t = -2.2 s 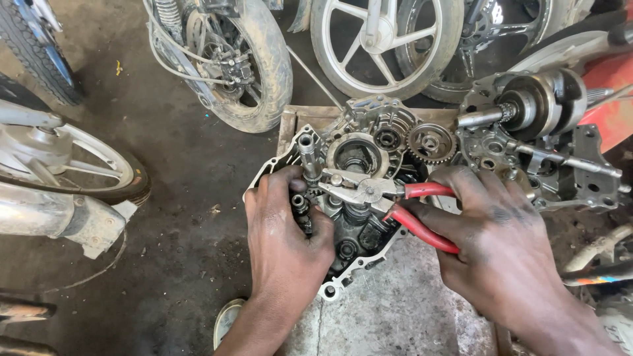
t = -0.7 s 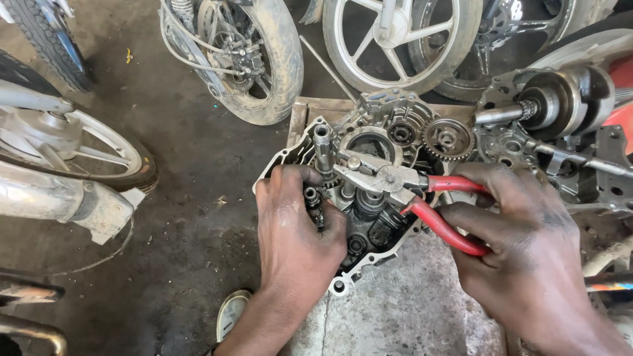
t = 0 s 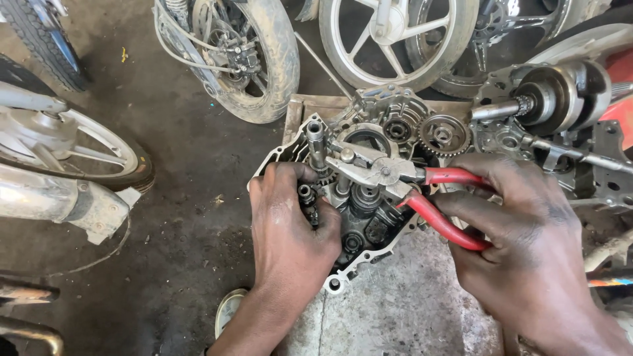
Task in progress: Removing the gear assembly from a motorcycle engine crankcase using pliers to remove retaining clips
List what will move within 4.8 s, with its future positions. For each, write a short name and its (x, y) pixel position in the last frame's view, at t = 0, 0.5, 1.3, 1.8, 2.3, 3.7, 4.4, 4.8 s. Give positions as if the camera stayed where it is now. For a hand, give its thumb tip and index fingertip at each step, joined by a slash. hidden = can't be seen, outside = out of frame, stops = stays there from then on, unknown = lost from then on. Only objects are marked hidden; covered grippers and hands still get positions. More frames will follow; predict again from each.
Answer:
red-handled pliers: (402, 182) (402, 179) (448, 163) (460, 174) (502, 170) (451, 196) (457, 173) (465, 164)
short steel shift fork rod: (345, 170) (345, 168) (374, 140) (399, 161) (427, 156) (384, 191) (394, 161) (412, 157)
right hand: (467, 230)/(437, 206) (467, 232)/(438, 203) (454, 205)/(462, 191) (510, 233)/(480, 195) (540, 227)/(516, 202) (528, 237)/(489, 196) (507, 228)/(502, 194) (509, 229)/(504, 187)

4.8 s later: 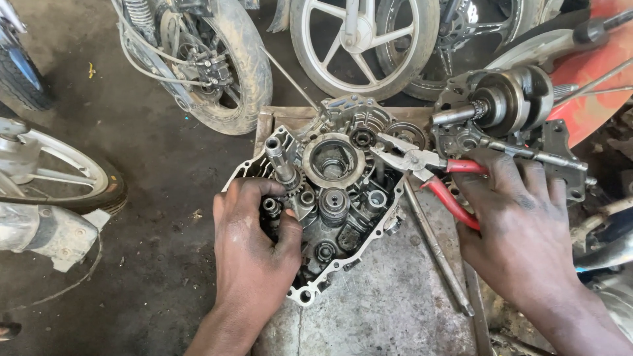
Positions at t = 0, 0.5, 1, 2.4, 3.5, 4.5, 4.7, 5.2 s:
red-handled pliers: (427, 168) (389, 208) (383, 208) (389, 201) (431, 165) (432, 164) (418, 166) (410, 173)
steel gear shift fork: (307, 200) (307, 200) (307, 200) (310, 207) (339, 231) hidden hidden (377, 200)
left hand: (286, 216)/(282, 195) (287, 216)/(283, 195) (307, 221)/(276, 187) (308, 237)/(303, 214) (343, 244)/(342, 213) (391, 225)/(399, 186) (387, 217)/(390, 180) (351, 223)/(336, 178)
right hand: (470, 228)/(464, 188) (441, 243)/(419, 211) (437, 256)/(416, 225) (438, 250)/(416, 216) (458, 227)/(434, 190) (426, 210)/(429, 202) (434, 217)/(418, 197) (432, 222)/(415, 204)

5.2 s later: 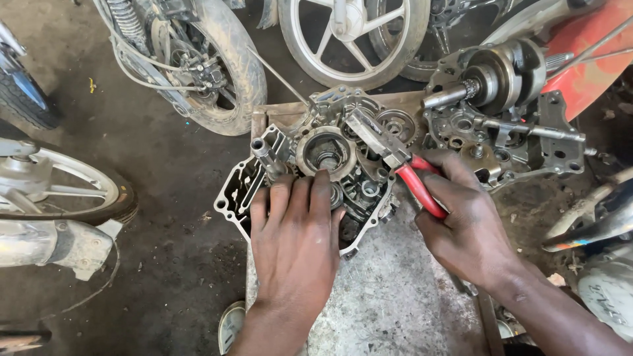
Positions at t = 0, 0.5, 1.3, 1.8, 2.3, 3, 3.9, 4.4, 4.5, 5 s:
red-handled pliers: (399, 160) (385, 176) (380, 182) (383, 183) (381, 184) (381, 184) (385, 181) (387, 181) (390, 177) (398, 168)
grooved cylindrical gear shift drum: (333, 197) (333, 197) (333, 197) (333, 197) (333, 197) (330, 198) (329, 197) (323, 186) (326, 190) (309, 192)
left hand: (343, 215)/(324, 172) (288, 208)/(286, 180) (310, 246)/(303, 238) (311, 224)/(300, 223) (323, 221)/(320, 175) (329, 217)/(326, 191) (336, 217)/(327, 179) (347, 187)/(309, 179) (350, 194)/(308, 179) (327, 201)/(292, 194)
right hand: (424, 207)/(406, 191) (425, 222)/(401, 187) (421, 222)/(395, 189) (421, 225)/(396, 194) (421, 228)/(394, 195) (423, 227)/(393, 194) (423, 226)/(397, 192) (424, 223)/(398, 193) (428, 222)/(399, 192) (418, 203)/(406, 188)

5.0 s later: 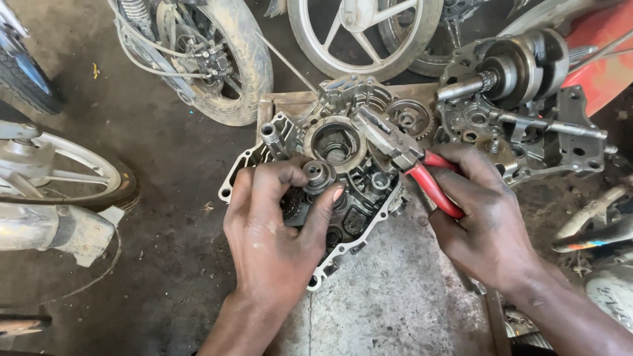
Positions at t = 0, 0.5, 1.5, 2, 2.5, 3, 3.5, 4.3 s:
red-handled pliers: (411, 159) (436, 143) (481, 130) (443, 147) (453, 138) (398, 168) (373, 148) (368, 150)
grooved cylindrical gear shift drum: (320, 181) (350, 183) (448, 182) (419, 193) (399, 211) stops
left hand: (338, 191)/(303, 183) (356, 202)/(316, 188) (390, 227)/(370, 190) (369, 226)/(363, 202) (272, 190)/(217, 142) (283, 181)/(250, 130) (279, 169)/(277, 144) (276, 171)/(258, 147)
right hand: (431, 196)/(420, 181) (460, 202)/(435, 180) (437, 193)/(446, 168) (413, 195)/(422, 194) (424, 193)/(434, 163) (422, 223)/(414, 182) (398, 186)/(406, 164) (403, 187)/(411, 169)

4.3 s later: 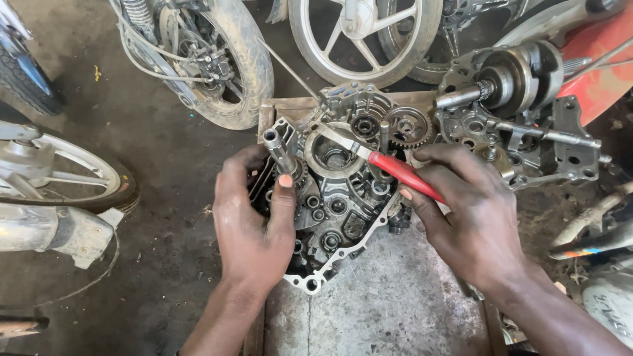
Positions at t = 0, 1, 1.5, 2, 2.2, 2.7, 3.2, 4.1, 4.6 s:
red-handled pliers: (372, 156) (364, 281) (381, 266) stops
left hand: (282, 175)/(263, 152) (271, 185)/(279, 176) (269, 185)/(276, 180) (273, 184)/(278, 185) (275, 184)/(279, 185) stops
right hand: (405, 192)/(413, 175) (399, 271)/(401, 270) (326, 214)/(325, 213) (323, 216)/(336, 213) (332, 217)/(354, 241) (315, 245)/(323, 250) (336, 234)/(330, 231) (327, 236)/(323, 219) (331, 233)/(332, 228)

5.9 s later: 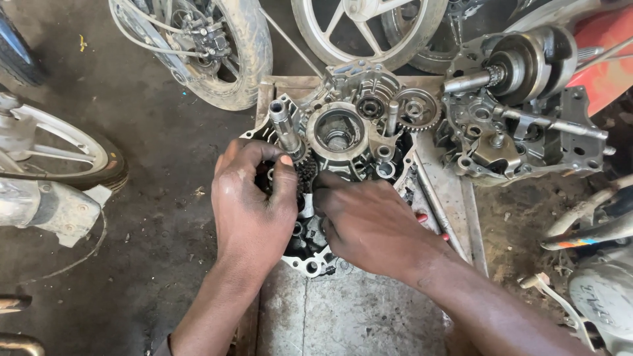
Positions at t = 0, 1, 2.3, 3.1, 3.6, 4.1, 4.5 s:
right hand: (338, 216)/(344, 239) (361, 214)/(325, 207) (332, 231)/(333, 232) (316, 225)/(344, 232) (316, 225)/(350, 239) (322, 226)/(350, 241) (341, 224)/(345, 226)

